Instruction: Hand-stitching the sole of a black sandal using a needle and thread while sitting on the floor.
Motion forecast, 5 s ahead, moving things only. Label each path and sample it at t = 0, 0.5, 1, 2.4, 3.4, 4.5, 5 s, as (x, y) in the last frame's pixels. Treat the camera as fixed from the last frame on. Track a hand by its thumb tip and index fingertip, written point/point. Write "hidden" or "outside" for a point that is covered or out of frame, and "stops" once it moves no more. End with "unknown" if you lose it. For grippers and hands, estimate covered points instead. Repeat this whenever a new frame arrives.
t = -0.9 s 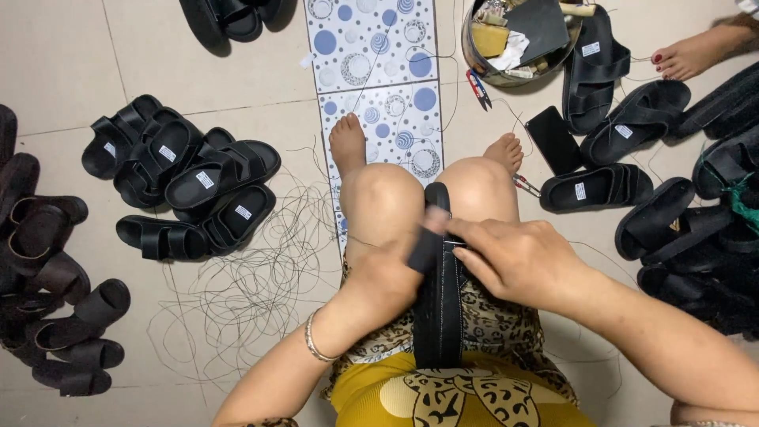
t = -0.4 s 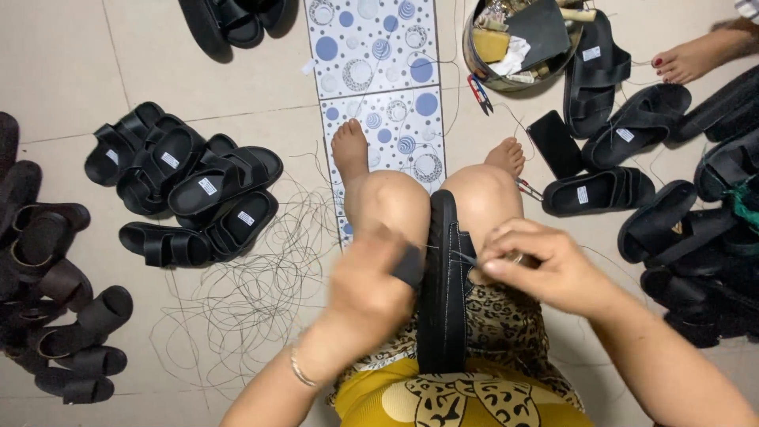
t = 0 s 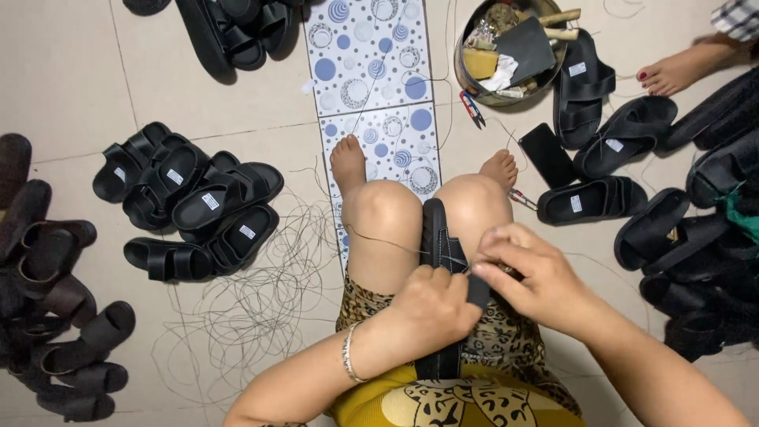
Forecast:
black sandal with white stitching: (438, 263) (442, 283) (457, 299) (434, 278) (435, 267) (441, 274) (441, 266)
stitching awl needle: (498, 263) (502, 268) (490, 258) hidden hidden (499, 247) (492, 241)
thin dark sewing thread: (409, 250) (407, 252) (407, 253) (409, 235) (404, 218) hidden hidden
left hand: (464, 297)/(459, 297) (446, 324)/(436, 325) (442, 325)/(437, 329) (386, 203)/(393, 182) (449, 372)/(409, 349) (434, 274)/(408, 231) (433, 266)/(433, 202)
right hand: (483, 276)/(477, 257) (477, 272)/(478, 279) (465, 259)/(461, 267) (486, 312)/(484, 313) (446, 301)/(448, 273) (490, 267)/(464, 245) (486, 259)/(461, 232)

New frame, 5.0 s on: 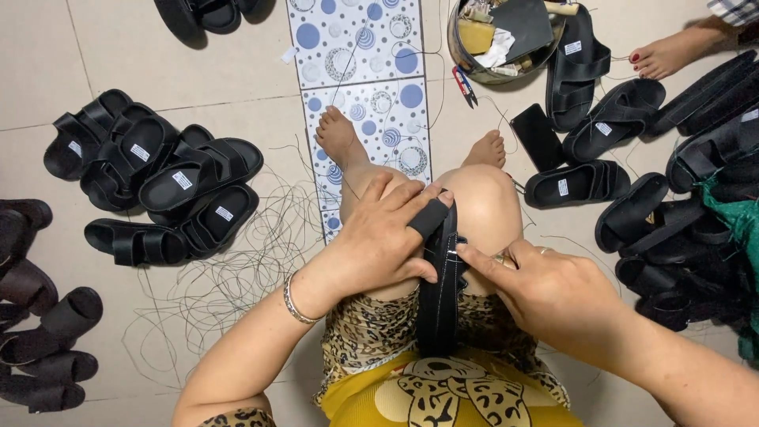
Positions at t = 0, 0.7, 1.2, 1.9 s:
black sandal with white stitching: (440, 279) (447, 293) (442, 283) (449, 290)
stitching awl needle: (499, 259) (514, 284) (504, 282) (490, 280)
left hand: (435, 282)/(436, 214) (450, 303)/(463, 214) (446, 295)/(452, 212) (436, 289)/(442, 273)
right hand: (492, 277)/(466, 248) (512, 306)/(482, 263) (465, 270)/(462, 251) (526, 291)/(502, 252)

